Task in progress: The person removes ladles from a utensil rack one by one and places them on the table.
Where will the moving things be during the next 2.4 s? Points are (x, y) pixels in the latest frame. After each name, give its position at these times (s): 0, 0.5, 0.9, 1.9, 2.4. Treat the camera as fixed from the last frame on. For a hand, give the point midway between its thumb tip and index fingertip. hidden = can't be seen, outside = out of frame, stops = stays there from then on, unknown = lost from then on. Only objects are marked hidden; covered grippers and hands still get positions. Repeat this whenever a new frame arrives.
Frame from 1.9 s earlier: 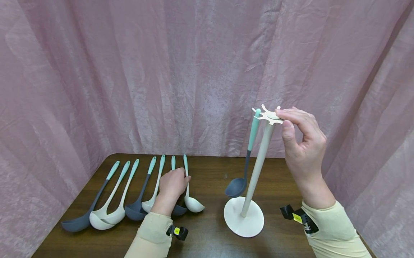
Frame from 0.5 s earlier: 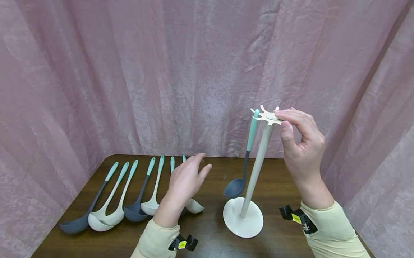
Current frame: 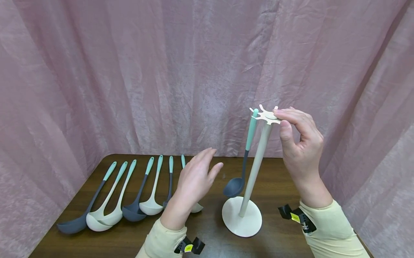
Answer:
left hand: (218, 157) (232, 156) (240, 158) (243, 162) unknown

